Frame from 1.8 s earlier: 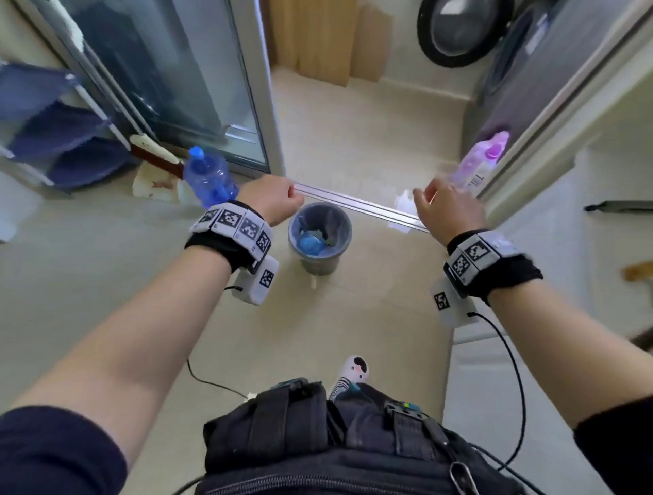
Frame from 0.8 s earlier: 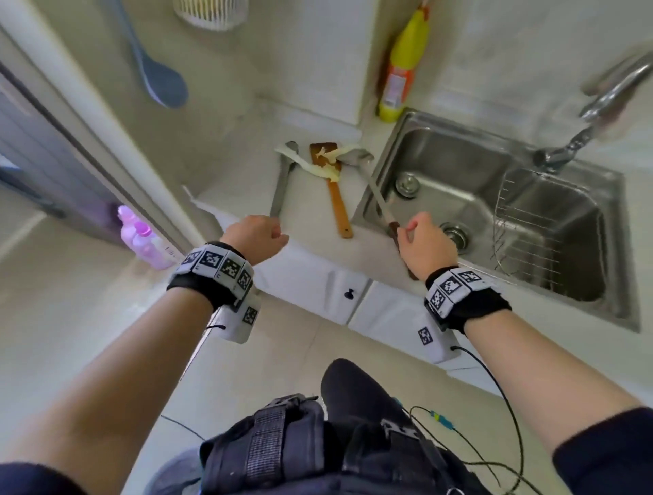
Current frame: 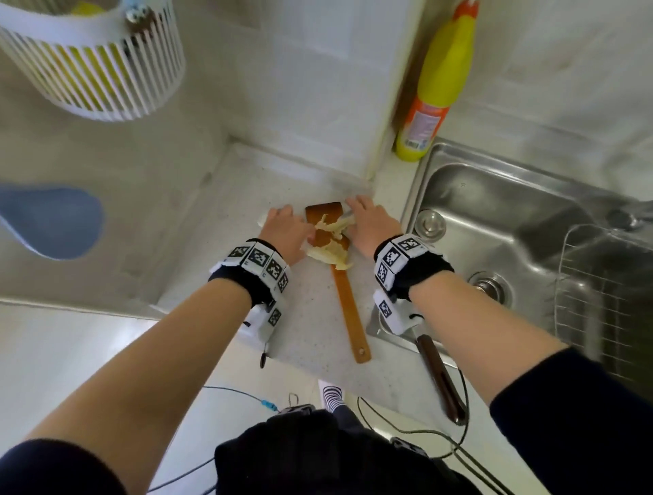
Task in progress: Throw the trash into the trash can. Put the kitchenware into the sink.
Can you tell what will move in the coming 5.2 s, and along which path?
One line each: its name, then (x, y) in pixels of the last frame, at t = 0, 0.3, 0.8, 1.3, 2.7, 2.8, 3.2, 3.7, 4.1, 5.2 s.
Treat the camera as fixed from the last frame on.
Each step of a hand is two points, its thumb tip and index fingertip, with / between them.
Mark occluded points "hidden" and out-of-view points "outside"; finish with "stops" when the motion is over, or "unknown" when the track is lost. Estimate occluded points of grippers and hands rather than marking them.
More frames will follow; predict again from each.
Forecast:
pale vegetable scraps: (330, 243) (254, 268) (269, 266) (486, 299) (572, 321) (572, 321) hidden hidden hidden hidden
metal tongs: (267, 342) (267, 342) (267, 342) (267, 342) (267, 342) (267, 342) (267, 342) (267, 342) outside outside
wooden spatula: (342, 283) (342, 283) (342, 283) (342, 283) (342, 283) (342, 283) (342, 283) (342, 283) (342, 283) outside
metal spoon with dark brown handle: (419, 332) (419, 332) (419, 332) (419, 332) (419, 332) (419, 332) (419, 332) outside outside outside
left hand: (309, 242)/(315, 237) (246, 267)/(249, 261) (280, 272)/(276, 243) (484, 291)/(475, 281) (603, 307)/(615, 303) (622, 322)/(626, 321) outside/(648, 381) outside outside outside
right hand: (350, 224)/(347, 194) (278, 249)/(273, 242) (274, 275)/(288, 273) (486, 295)/(492, 297) outside outside outside outside outside outside

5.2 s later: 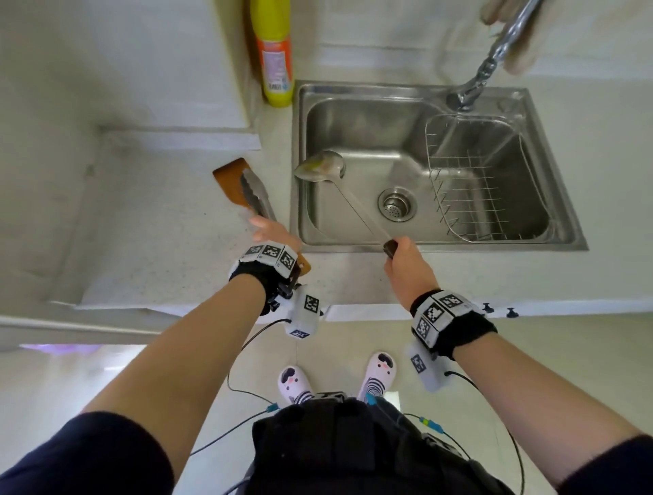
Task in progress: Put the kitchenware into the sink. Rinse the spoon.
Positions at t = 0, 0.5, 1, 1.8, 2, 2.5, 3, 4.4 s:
metal tongs: (261, 207) (336, 177) (299, 174) (307, 229) (346, 253) stops
wooden spatula: (248, 202) (338, 163) (309, 153) (313, 203) (311, 228) (308, 288) stops
metal spoon with dark brown handle: (362, 216) (396, 197) (399, 156) (388, 169) (381, 171) (353, 172) (352, 192) (317, 222)
chrome faucet handle: (458, 102) (458, 102) (458, 102) (458, 102) (458, 102) (458, 102) (458, 102) (424, 145)
left hand: (288, 233)/(248, 218) (320, 230)/(320, 206) (265, 213)/(259, 180) (285, 211)/(286, 198) (321, 185)/(317, 193) (319, 178)/(321, 182) (302, 165)/(315, 164) (346, 205)/(343, 215)
right hand: (394, 255)/(397, 248) (413, 242)/(413, 229) (409, 192)/(406, 188) (400, 191)/(397, 186) (388, 196)/(388, 195) (374, 207)/(366, 198) (373, 238)/(368, 233) (412, 176)/(410, 171)

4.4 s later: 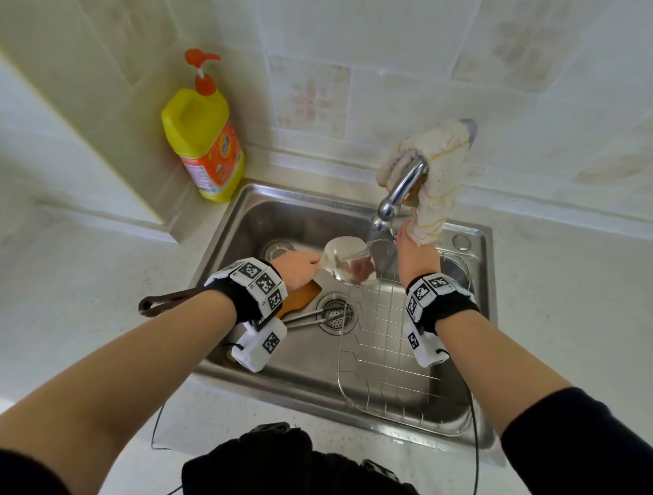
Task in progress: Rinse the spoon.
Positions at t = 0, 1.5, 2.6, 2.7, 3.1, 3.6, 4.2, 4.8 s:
metal spoon with dark brown handle: (260, 281) (259, 295) (328, 256) (327, 258) (269, 285) (262, 295) (257, 297) (266, 290)
chrome faucet handle: (398, 232) (380, 234) (364, 229) (364, 229) (364, 229) (373, 229) (383, 228) (395, 220)
left hand: (318, 261)/(317, 268) (321, 269)/(317, 279) (318, 264)/(317, 273) (317, 268)/(316, 275) (318, 270)/(318, 276) (316, 273)/(316, 281) (321, 273)/(318, 283) (331, 266)/(328, 275)
right hand: (406, 247)/(409, 239) (393, 245)/(390, 235) (328, 260)/(334, 239) (329, 256)/(342, 233) (318, 274)/(317, 245) (370, 246)/(375, 225) (383, 240)/(389, 240) (397, 233)/(396, 228)

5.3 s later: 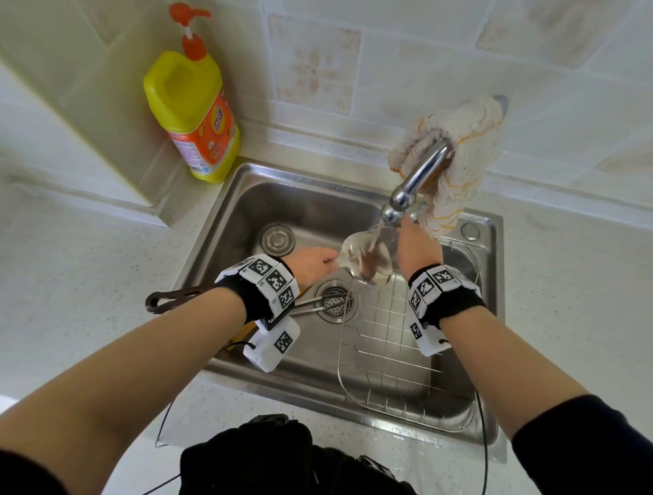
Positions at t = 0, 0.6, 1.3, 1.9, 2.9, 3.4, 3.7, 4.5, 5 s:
metal spoon with dark brown handle: (270, 280) (265, 273) (279, 279) (272, 281) (255, 275) stops
chrome faucet handle: (406, 217) (394, 221) (394, 221) (394, 221) (391, 225) (389, 220) stops
left hand: (336, 259)/(334, 270) (332, 259)/(332, 269) (334, 269)/(332, 274) (329, 269)/(327, 277) (324, 263)/(323, 273) (322, 263)/(324, 270) (322, 263)/(322, 273) (317, 264)/(313, 277) (320, 267)/(319, 278)
right hand: (402, 235)/(403, 222) (349, 241)/(348, 217) (354, 249)/(365, 229) (342, 257)/(353, 234) (388, 243)/(387, 236) (393, 234)/(390, 233) (389, 233)/(389, 241) stops

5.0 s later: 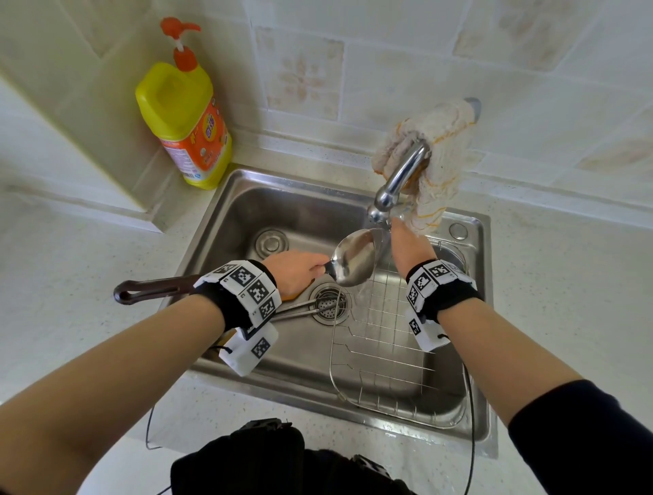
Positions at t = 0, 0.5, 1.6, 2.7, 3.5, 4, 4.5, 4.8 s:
metal spoon with dark brown handle: (250, 277) (252, 276) (252, 278) (253, 278) (267, 269) (285, 271) (272, 258) (265, 258)
chrome faucet handle: (394, 216) (394, 215) (398, 216) (398, 217) (422, 212) (462, 224) (420, 209) (394, 213)
left hand: (322, 265)/(321, 277) (326, 263)/(325, 274) (325, 266)/(323, 276) (326, 265)/(322, 275) (342, 258)/(340, 267) (364, 264)/(361, 271) (348, 253)/(347, 260) (339, 255)/(341, 262)
right hand: (394, 228)/(395, 233) (401, 229)/(398, 227) (403, 232)/(400, 228) (400, 231)/(400, 232) (419, 229)/(415, 224) (443, 228)/(442, 227) (437, 230)/(435, 217) (424, 234)/(425, 228)

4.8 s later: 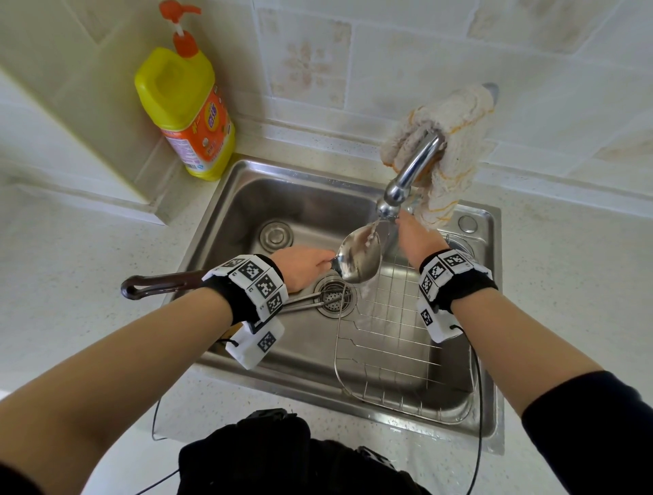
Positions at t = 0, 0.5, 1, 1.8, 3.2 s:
metal spoon with dark brown handle: (256, 272) (268, 288) (260, 257) (242, 253) (236, 267)
chrome faucet handle: (402, 209) (416, 240) (416, 240) (416, 240) (391, 216)
left hand: (330, 258)/(331, 264) (338, 269)/(340, 271) (310, 257)/(341, 232) (305, 254)/(309, 244) (302, 271)/(308, 265)
right hand: (401, 226)/(399, 221) (401, 246)/(403, 215) (381, 243)/(374, 232) (312, 290)/(319, 242) (368, 217)/(366, 227)

